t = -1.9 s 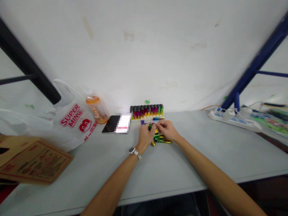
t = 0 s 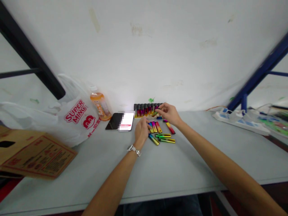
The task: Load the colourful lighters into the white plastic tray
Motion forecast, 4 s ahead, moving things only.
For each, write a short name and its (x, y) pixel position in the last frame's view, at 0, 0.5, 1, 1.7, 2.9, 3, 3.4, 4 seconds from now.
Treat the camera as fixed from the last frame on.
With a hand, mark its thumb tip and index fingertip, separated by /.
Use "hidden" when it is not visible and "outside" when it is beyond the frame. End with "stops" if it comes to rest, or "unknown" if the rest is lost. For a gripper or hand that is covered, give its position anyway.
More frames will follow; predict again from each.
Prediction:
blue and gold lighter: (161, 118) (161, 118) (161, 117) (161, 117) (156, 125) (155, 126) stops
right hand: (156, 110)/(159, 110) (152, 109)/(153, 108) (155, 113)/(154, 106) (162, 118)/(160, 116) (162, 120)/(161, 121) (161, 121)/(160, 122) (159, 122)/(159, 124) (159, 124)/(158, 125)

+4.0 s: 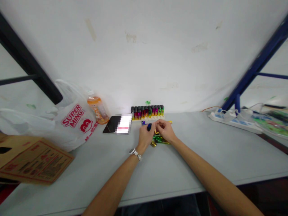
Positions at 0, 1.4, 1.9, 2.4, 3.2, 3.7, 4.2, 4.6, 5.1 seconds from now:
blue and gold lighter: (149, 127) (147, 114) (145, 114) (147, 113) stops
pink and gold lighter: hidden hidden hidden hidden (162, 121) (159, 117) (160, 120) (161, 123) (162, 123)
left hand: (155, 123)/(152, 132) (132, 117)/(140, 124) (132, 118)/(139, 124) (144, 119)/(146, 127) (153, 118)/(152, 126) (148, 119)/(148, 127) (152, 121)/(151, 129) stops
right hand: (155, 126)/(155, 127) (148, 111)/(148, 108) (144, 112)/(144, 111) (153, 113)/(148, 109) (163, 124)/(162, 122) (159, 111)/(156, 113) unknown

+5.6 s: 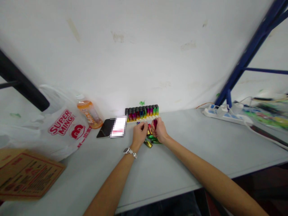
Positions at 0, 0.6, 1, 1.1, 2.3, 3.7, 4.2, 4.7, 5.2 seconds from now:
pink and gold lighter: (155, 124) (152, 119) (146, 114) (146, 114) stops
red and gold lighter: (162, 129) (162, 129) (162, 129) (162, 129) (162, 129) (155, 120) (157, 122) (158, 124) (158, 124)
right hand: (155, 117)/(154, 126) (151, 115)/(152, 119) (147, 113)/(147, 111) (147, 112)/(147, 110) (148, 111)/(147, 111) (154, 115)/(155, 116) (154, 118)/(156, 124) (154, 124)/(158, 130) (156, 125)/(158, 130)

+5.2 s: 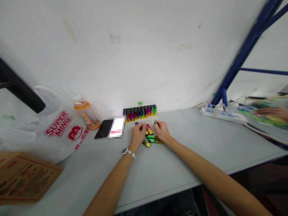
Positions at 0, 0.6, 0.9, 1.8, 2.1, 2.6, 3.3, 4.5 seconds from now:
red and gold lighter: (156, 124) (156, 124) (156, 123) (158, 116) (157, 113) stops
green and gold lighter: (153, 137) (153, 137) (153, 137) (153, 137) (153, 137) (153, 137) (151, 137) (156, 122)
right hand: (154, 125)/(157, 130) (154, 124)/(156, 129) (154, 125)/(155, 129) (159, 114)/(159, 111) (158, 111)/(157, 109) (156, 110)/(154, 109) (155, 137)/(154, 135) (154, 119)/(157, 127)

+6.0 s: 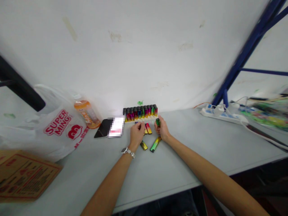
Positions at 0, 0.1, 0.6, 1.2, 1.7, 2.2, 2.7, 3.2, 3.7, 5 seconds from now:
green and gold lighter: (158, 122) (157, 123) (156, 123) (152, 118) (152, 112) stops
green and gold lighter: (155, 145) (155, 145) (155, 145) (155, 145) (155, 145) (155, 145) (155, 145) (155, 141) (154, 127) (152, 123)
right hand: (158, 116)/(157, 127) (158, 117)/(157, 127) (158, 116)/(156, 127) (151, 118)/(151, 119) (152, 110)/(151, 109) (153, 111)/(151, 111) (152, 120)/(153, 109) (151, 127)/(153, 119) (155, 118)/(155, 117) (153, 116)/(152, 126)

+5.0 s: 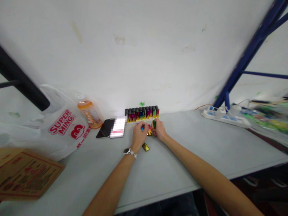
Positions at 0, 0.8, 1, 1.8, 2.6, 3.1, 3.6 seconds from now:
green and gold lighter: (154, 124) (155, 124) (155, 125) (153, 121) (151, 114) stops
red and gold lighter: (150, 130) hidden hidden (150, 130) (152, 127) (153, 125) (146, 123)
left hand: (146, 124)/(147, 128) (150, 131)/(151, 127) (150, 131)/(151, 127) (151, 131)/(151, 126) (151, 130)/(149, 129) (150, 127)/(151, 127) (149, 123)/(149, 128)
right hand: (155, 118)/(154, 127) (156, 117)/(154, 127) (155, 118)/(154, 127) (151, 117)/(152, 117) (151, 113)/(150, 113) (152, 114)/(149, 110) (156, 120)/(154, 121)

